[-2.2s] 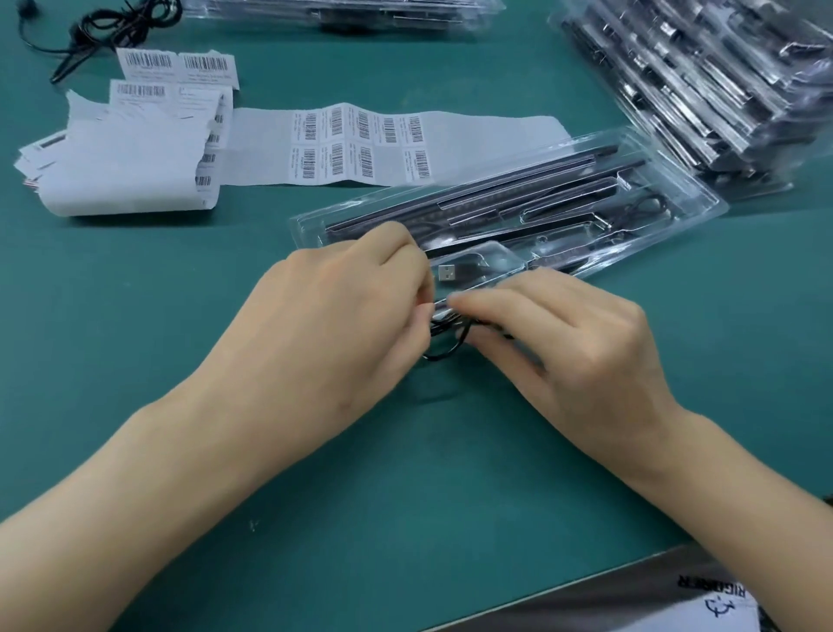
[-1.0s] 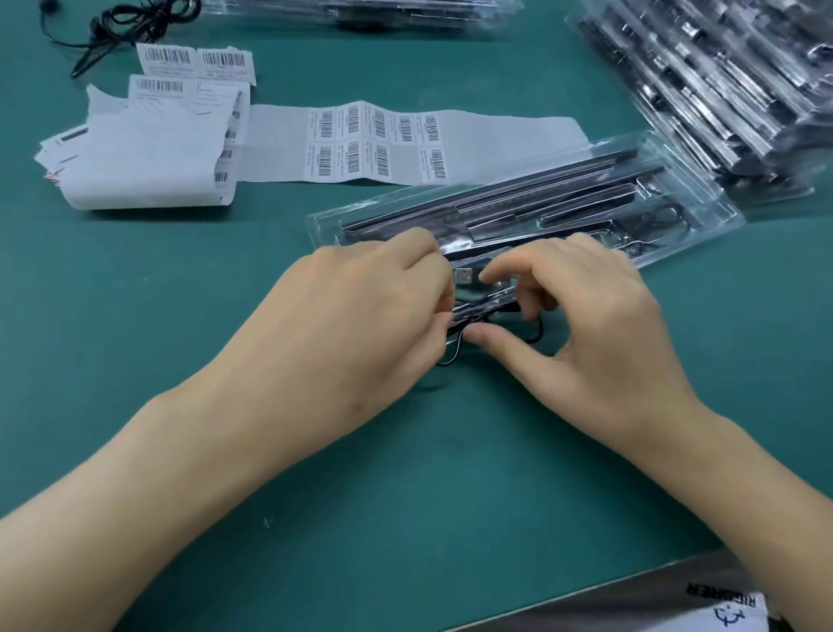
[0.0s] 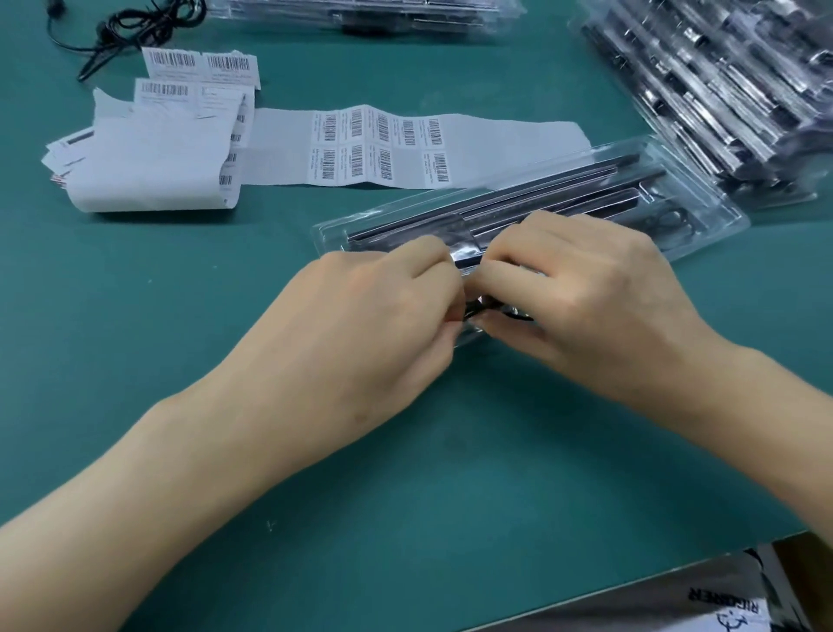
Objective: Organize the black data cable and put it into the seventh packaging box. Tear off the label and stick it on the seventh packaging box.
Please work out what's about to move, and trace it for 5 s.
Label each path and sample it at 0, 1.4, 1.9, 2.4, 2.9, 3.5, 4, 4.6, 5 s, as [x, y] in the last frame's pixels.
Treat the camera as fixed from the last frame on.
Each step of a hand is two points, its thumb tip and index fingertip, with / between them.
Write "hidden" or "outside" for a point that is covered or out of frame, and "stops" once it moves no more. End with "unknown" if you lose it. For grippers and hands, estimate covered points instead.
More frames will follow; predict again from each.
clear plastic packaging box: [525, 235] [526, 240] [525, 243] [528, 242] [527, 244] [529, 246] [531, 250] [526, 255] [526, 255]
black data cable: [474, 306] [471, 299] [483, 287] [474, 285] [481, 291] [482, 294] [449, 312] stops
long strip of barcode label backing paper: [332, 149] [332, 149] [332, 149] [332, 149] [332, 149] [332, 149] [332, 149] [315, 161] [316, 126]
left hand: [451, 309]/[432, 316] [440, 324]/[421, 321] [394, 342]/[429, 318] [398, 336]/[428, 339] [455, 317]/[445, 330] [467, 351]/[488, 320] [200, 83]/[200, 59] [195, 178]/[195, 193] [199, 189]/[156, 157]
right hand: [495, 280]/[501, 281] [497, 299]/[514, 282] [515, 284]/[510, 284] [518, 289]/[522, 292] [541, 310]/[534, 283] [548, 308]/[535, 289] [533, 308]/[529, 288] [225, 77]/[242, 118] [149, 110]/[181, 101]

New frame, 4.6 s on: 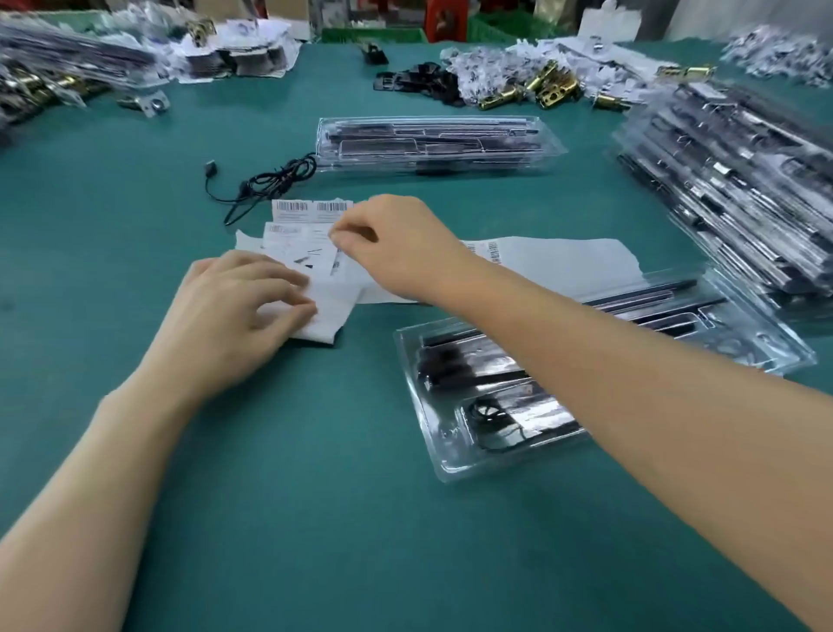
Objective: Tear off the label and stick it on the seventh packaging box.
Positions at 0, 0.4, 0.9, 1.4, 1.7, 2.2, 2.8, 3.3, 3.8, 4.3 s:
clear plastic packaging box: [592, 367] [592, 367] [592, 367] [592, 367] [592, 367] [587, 361] [590, 362] [590, 361] [580, 360] [570, 359]
white instruction card: hidden hidden [348, 158] [650, 376] [627, 400] [655, 522] [595, 492] [573, 468] [556, 488] [557, 466]
long strip of barcode label backing paper: [397, 283] [401, 256] [407, 271] [416, 275] stops
left hand: [312, 305]/[306, 312] [312, 313]/[280, 285] [307, 310]/[269, 275] [609, 331]/[590, 389] [613, 407]/[612, 426] [578, 447]/[567, 417] [564, 427]/[544, 427] [567, 433]/[546, 435] [573, 439]/[561, 450] [560, 429]/[552, 450]
right hand: [342, 234]/[348, 257] [274, 247]/[301, 243] [399, 136]/[406, 130] [653, 403]/[668, 399] [721, 398]/[686, 383] [639, 479]/[632, 521] [582, 468]/[575, 493] [589, 442]/[585, 458] [580, 452]/[598, 480] [578, 449]/[587, 469]

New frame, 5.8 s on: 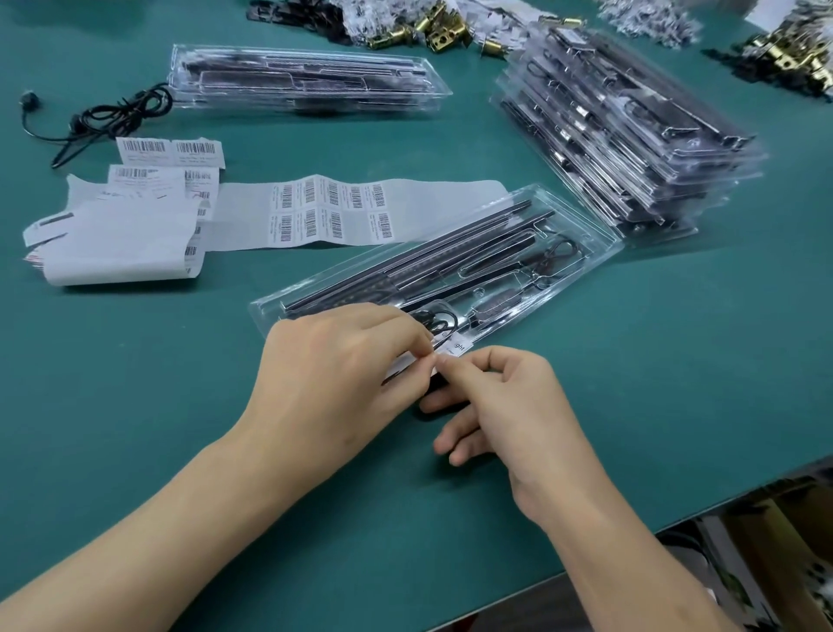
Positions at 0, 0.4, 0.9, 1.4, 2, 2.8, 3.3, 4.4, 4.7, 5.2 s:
white instruction card: [432, 354] [462, 390] [502, 368] [480, 383] [456, 378] [435, 359] [436, 356] stops
left hand: [427, 346]/[420, 364] [428, 350]/[417, 361] [412, 349]/[401, 359] [420, 342]/[403, 357] [422, 349]/[412, 360] stops
right hand: [436, 356]/[438, 380] [485, 373]/[470, 388] [491, 385]/[487, 370] [455, 401]/[449, 375] [413, 382]/[415, 360] [433, 374]/[423, 389] [455, 369]/[445, 389] [470, 362]/[448, 363] [471, 352]/[469, 339] [480, 369]/[482, 357]

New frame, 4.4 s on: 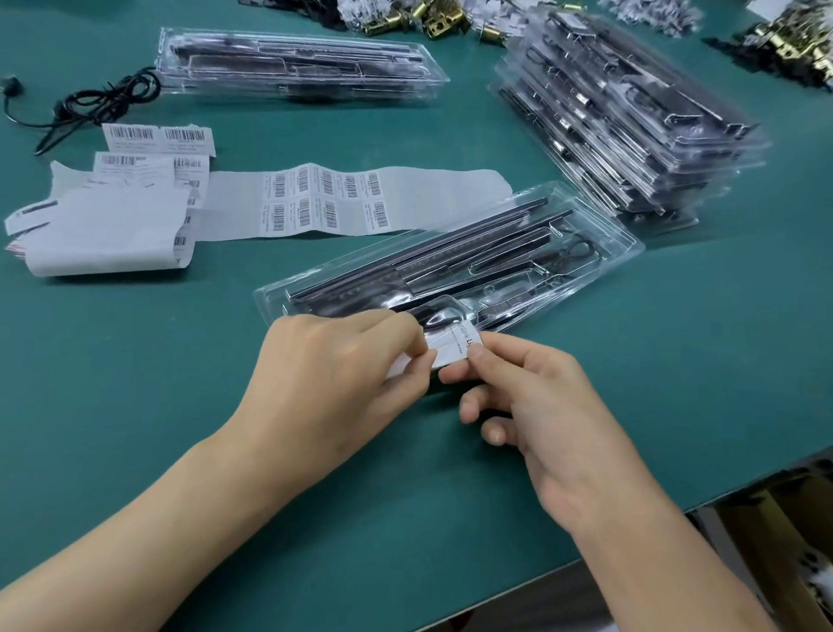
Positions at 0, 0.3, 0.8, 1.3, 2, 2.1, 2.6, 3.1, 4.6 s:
left hand: [417, 344]/[405, 359] [422, 347]/[407, 362] [418, 342]/[406, 356] [421, 343]/[405, 359] [426, 346]/[406, 362] [425, 348]/[409, 364] [429, 350]/[410, 365] [429, 355]/[409, 373] [433, 360]/[423, 363]
right hand: [468, 354]/[445, 355] [470, 344]/[468, 330] [479, 361]/[480, 349] [466, 337]/[465, 345] [474, 338]/[465, 341] [476, 348]/[470, 345] [468, 346]/[463, 352] [470, 350]/[528, 295] [459, 341]/[449, 315]

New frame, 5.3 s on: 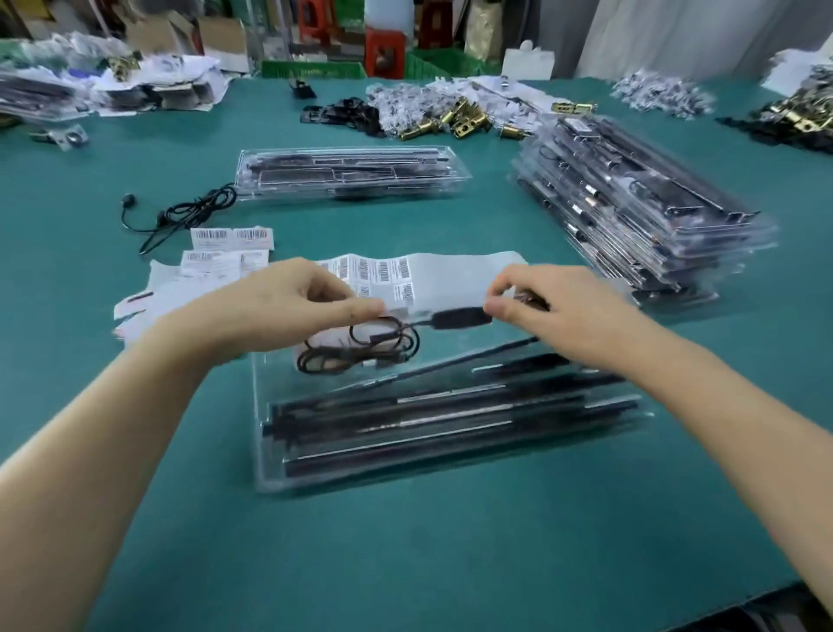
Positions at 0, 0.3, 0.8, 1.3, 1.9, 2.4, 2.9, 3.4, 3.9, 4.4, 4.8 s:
clear plastic packaging box: [449, 391] [449, 413] [445, 422] stops
black data cable: [358, 349] [371, 373] [356, 373] stops
white instruction card: [349, 339] [367, 364] [351, 369] stops
long strip of barcode label backing paper: [341, 274] [341, 274] [341, 274] [329, 287] [350, 266] [349, 279] [352, 288] stops
small barcode label: [405, 295] [405, 295] [405, 295] [405, 295] [402, 281] [399, 270] [397, 275] [393, 279] [399, 282] [393, 282] [357, 278]
left hand: [390, 303]/[362, 333] [389, 339]/[391, 342] [406, 311]/[403, 293] [421, 281]/[396, 245] [413, 261]/[401, 251] [394, 265]/[401, 270] [392, 283]/[391, 283] [382, 282]/[387, 287] [389, 296]/[391, 292] [393, 287]/[387, 292] [360, 273]/[363, 281]
right hand: [486, 302]/[493, 310] [472, 341]/[471, 338] [474, 348]/[470, 346] [456, 302]/[470, 336] [430, 261]/[417, 275] [405, 270]/[387, 282] [406, 283]/[389, 294] [406, 285]/[387, 296] [403, 290]/[401, 306] [405, 284]/[395, 307] [410, 294]/[399, 307]

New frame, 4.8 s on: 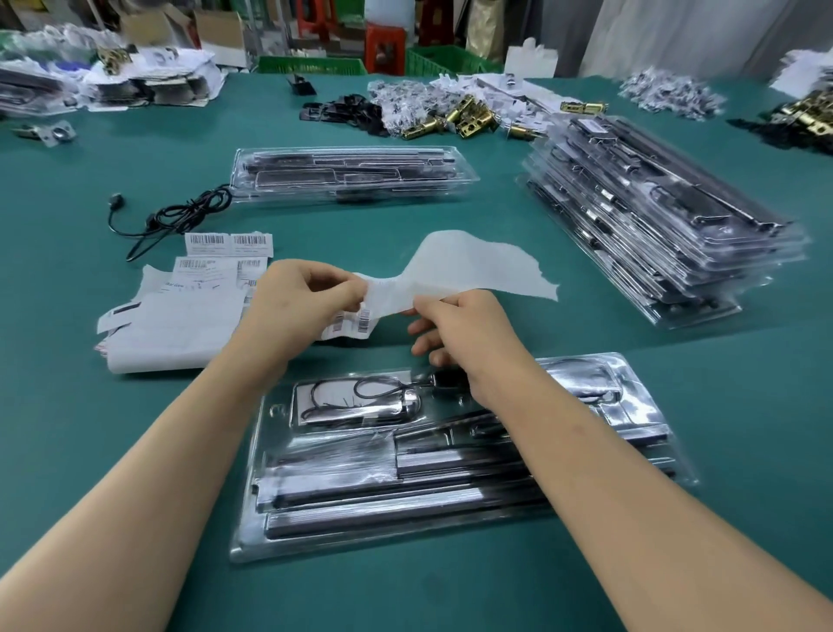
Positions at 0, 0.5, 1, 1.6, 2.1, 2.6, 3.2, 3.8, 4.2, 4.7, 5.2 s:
long strip of barcode label backing paper: [354, 305] [378, 288] [329, 306] stops
small barcode label: [361, 289] [411, 272] [540, 368] [581, 390] [588, 390] [588, 389] [575, 391] [569, 393] [562, 389] [577, 316] [574, 385]
left hand: [364, 285]/[367, 294] [428, 266]/[397, 255] [482, 347]/[510, 365] [558, 369]/[550, 367] [556, 411]/[559, 376] [554, 410]/[554, 376] [559, 405]/[567, 379] [556, 405]/[564, 382] [555, 407]/[560, 385] [554, 408]/[559, 381] [551, 411]/[548, 361]
right hand: [418, 308]/[406, 321] [491, 261]/[466, 334] [567, 367]/[582, 390] [610, 375]/[612, 392] [621, 381]/[625, 406] [618, 380]/[622, 404] [596, 373]/[602, 394] [590, 366]/[594, 387] [580, 362]/[584, 382] [600, 297]/[594, 320] [587, 367]/[598, 389]

